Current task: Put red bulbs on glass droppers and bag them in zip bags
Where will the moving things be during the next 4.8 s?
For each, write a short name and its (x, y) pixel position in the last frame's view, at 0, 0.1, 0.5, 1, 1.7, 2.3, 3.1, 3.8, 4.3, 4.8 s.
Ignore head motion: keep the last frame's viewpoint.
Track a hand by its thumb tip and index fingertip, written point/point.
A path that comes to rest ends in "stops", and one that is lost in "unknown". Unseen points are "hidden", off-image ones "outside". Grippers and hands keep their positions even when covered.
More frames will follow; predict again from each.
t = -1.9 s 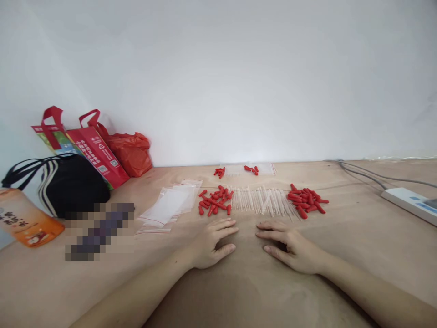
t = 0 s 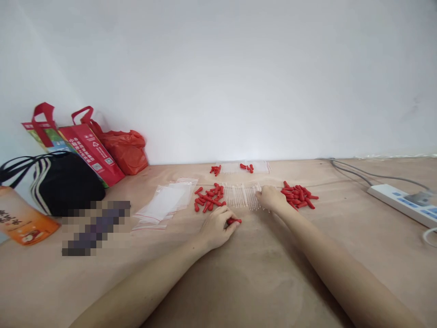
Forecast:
red rubber bulb: (234, 221) (233, 216) (229, 211) (229, 213) (231, 215) (231, 219) stops
clear glass dropper tube: hidden hidden (258, 200) (247, 211) (244, 216) stops
left hand: (237, 222)/(237, 223) (235, 219)/(235, 220) (231, 214)/(236, 211) (233, 216)/(236, 211) (236, 217)/(239, 217) (236, 221)/(239, 223) (237, 221)/(238, 221) (235, 219)/(235, 217) (237, 222)/(239, 220) (237, 222)/(238, 220)

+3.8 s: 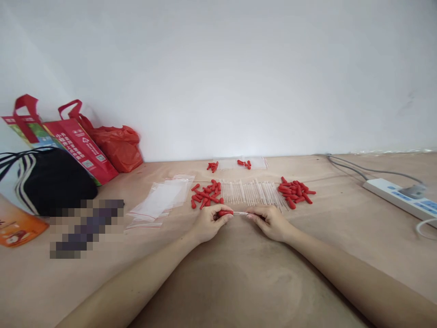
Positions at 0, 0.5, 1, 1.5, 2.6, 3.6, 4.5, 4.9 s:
red rubber bulb: (226, 213) (227, 216) (227, 216) (227, 215) (277, 180) hidden hidden hidden
clear glass dropper tube: (242, 213) (242, 215) (242, 214) (242, 214) (284, 190) hidden hidden hidden
left hand: (232, 216)/(233, 214) (234, 219)/(236, 217) (235, 219)/(235, 217) (235, 220)/(236, 216) (231, 217)/(229, 204) (236, 203)/(233, 204) (243, 191)/(239, 186) (248, 182)/(244, 187)
right hand: (249, 216)/(242, 217) (247, 217)/(245, 223) (246, 216)/(244, 224) (246, 217)/(243, 223) (282, 190)/(281, 189) (284, 186)/(284, 188) (287, 185)/(285, 182) (280, 184)/(281, 182)

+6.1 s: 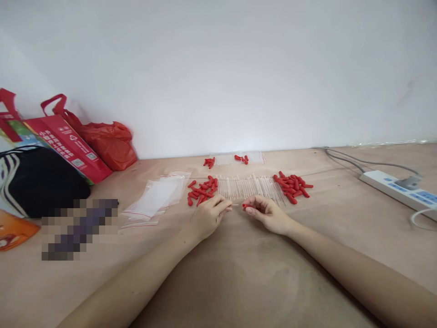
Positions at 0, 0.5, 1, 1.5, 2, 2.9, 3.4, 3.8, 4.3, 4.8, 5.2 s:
red rubber bulb: (247, 207) (247, 207) (247, 206) (247, 205) (250, 203) (249, 212) (248, 212) (252, 204) (260, 175) (254, 181) (251, 186)
clear glass dropper tube: (233, 205) (234, 208) (222, 203) (234, 202) (237, 205) (237, 213) (237, 212) (239, 208) (253, 188) (254, 191) (255, 194)
left hand: (230, 207)/(233, 206) (229, 212)/(240, 207) (223, 196)/(220, 195) (228, 203)/(222, 201) (232, 209)/(238, 204) (234, 215)/(240, 213) (234, 215)/(240, 214) (237, 213)/(239, 210) (240, 215)/(239, 211) (236, 215)/(236, 217) (236, 217)/(237, 220)
right hand: (245, 210)/(243, 208) (245, 212)/(240, 209) (244, 211)/(242, 209) (245, 210)/(243, 210) (246, 207)/(244, 207) (247, 216)/(240, 215) (247, 215)/(240, 216) (246, 212)/(243, 205) (255, 186)/(259, 188) (274, 183)/(278, 183) (282, 182)/(286, 186)

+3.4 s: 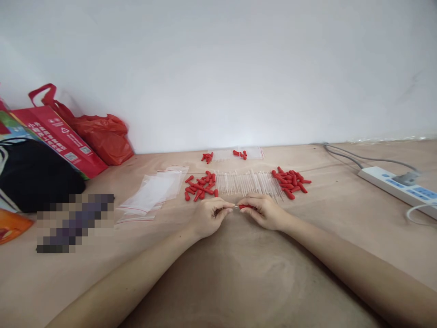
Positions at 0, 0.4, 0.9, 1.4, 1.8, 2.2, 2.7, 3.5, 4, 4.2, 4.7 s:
red rubber bulb: (244, 207) (249, 200) (257, 170) (252, 177) (248, 181) (244, 187) (242, 195) (267, 196) hidden hidden hidden
clear glass dropper tube: (234, 207) (236, 203) (250, 184) (252, 187) (253, 189) (254, 191) (253, 194) hidden hidden hidden hidden
red rubber bulb: hidden hidden hidden hidden (285, 176) (263, 185) (230, 198) (225, 203) (228, 203) (229, 207) (226, 199)
left hand: (230, 210)/(237, 209) (233, 209)/(236, 205) (236, 210)/(236, 207) (233, 211)/(233, 212) (233, 212)/(233, 215) (232, 204)/(232, 194) (230, 201)/(228, 198) (229, 203)/(226, 199) (230, 205)/(229, 201) (234, 210)/(226, 209) (227, 203)/(230, 199)
right hand: (243, 210)/(236, 211) (242, 207)/(240, 200) (252, 181)/(256, 184) (272, 179)/(275, 178) (280, 178)/(284, 182) (248, 191)/(250, 192) (248, 193)/(251, 195) (271, 201)/(273, 197) (269, 182)/(276, 185) (258, 194)/(266, 195) (261, 189)/(261, 191)

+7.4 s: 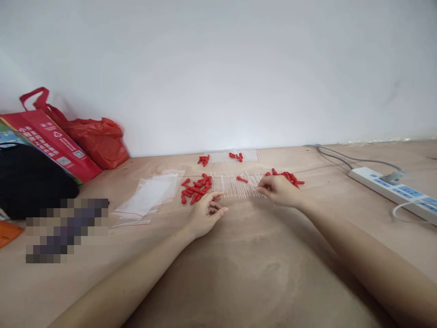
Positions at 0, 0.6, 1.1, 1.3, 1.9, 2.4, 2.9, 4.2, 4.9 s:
red rubber bulb: (242, 179) (274, 175) hidden hidden hidden hidden hidden hidden hidden
red rubber bulb: hidden hidden hidden hidden hidden hidden (211, 196) (219, 203) (224, 213)
clear glass dropper tube: hidden hidden hidden hidden hidden (268, 183) (238, 193) (233, 204) (237, 212)
left hand: (227, 210)/(224, 196) (227, 212)/(228, 207) (227, 213)/(228, 208) (227, 214)/(228, 209) (227, 214)/(228, 210) (227, 210)/(228, 209) (210, 197)/(215, 192) (229, 205)/(228, 204) (228, 214)/(230, 215)
right hand: (260, 190)/(259, 194) (275, 184)/(277, 182) (276, 186)/(273, 186) (277, 188)/(274, 191) (278, 191)/(277, 191) (271, 188)/(275, 195) (250, 198)/(246, 197) (241, 210)/(235, 210) (244, 213)/(237, 214)

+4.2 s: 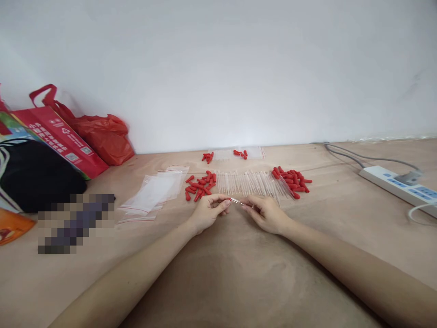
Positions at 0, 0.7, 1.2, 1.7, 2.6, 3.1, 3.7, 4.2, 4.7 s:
red rubber bulb: (224, 200) (228, 210) (231, 211) (266, 166) hidden hidden hidden hidden hidden
clear glass dropper tube: (237, 201) (242, 209) (243, 210) (276, 175) hidden hidden hidden hidden hidden
red rubber bulb: hidden hidden hidden hidden hidden hidden (202, 187) (200, 181) (230, 209)
clear glass dropper tube: hidden hidden hidden hidden hidden hidden (267, 184) (242, 194) (246, 196)
left hand: (233, 203)/(232, 202) (233, 212)/(234, 212) (235, 213)/(238, 214) (227, 206)/(226, 189) (228, 210)/(231, 205) (229, 210)/(232, 206) (212, 185)/(207, 184) (206, 182)/(203, 184) (227, 213)/(225, 208)
right hand: (245, 208)/(239, 207) (249, 211)/(241, 211) (246, 211)/(246, 218) (271, 177)/(271, 177) (282, 177)/(284, 176) (277, 186)/(283, 192) (269, 185)/(272, 191) (249, 201)/(249, 201) (246, 202)/(245, 204)

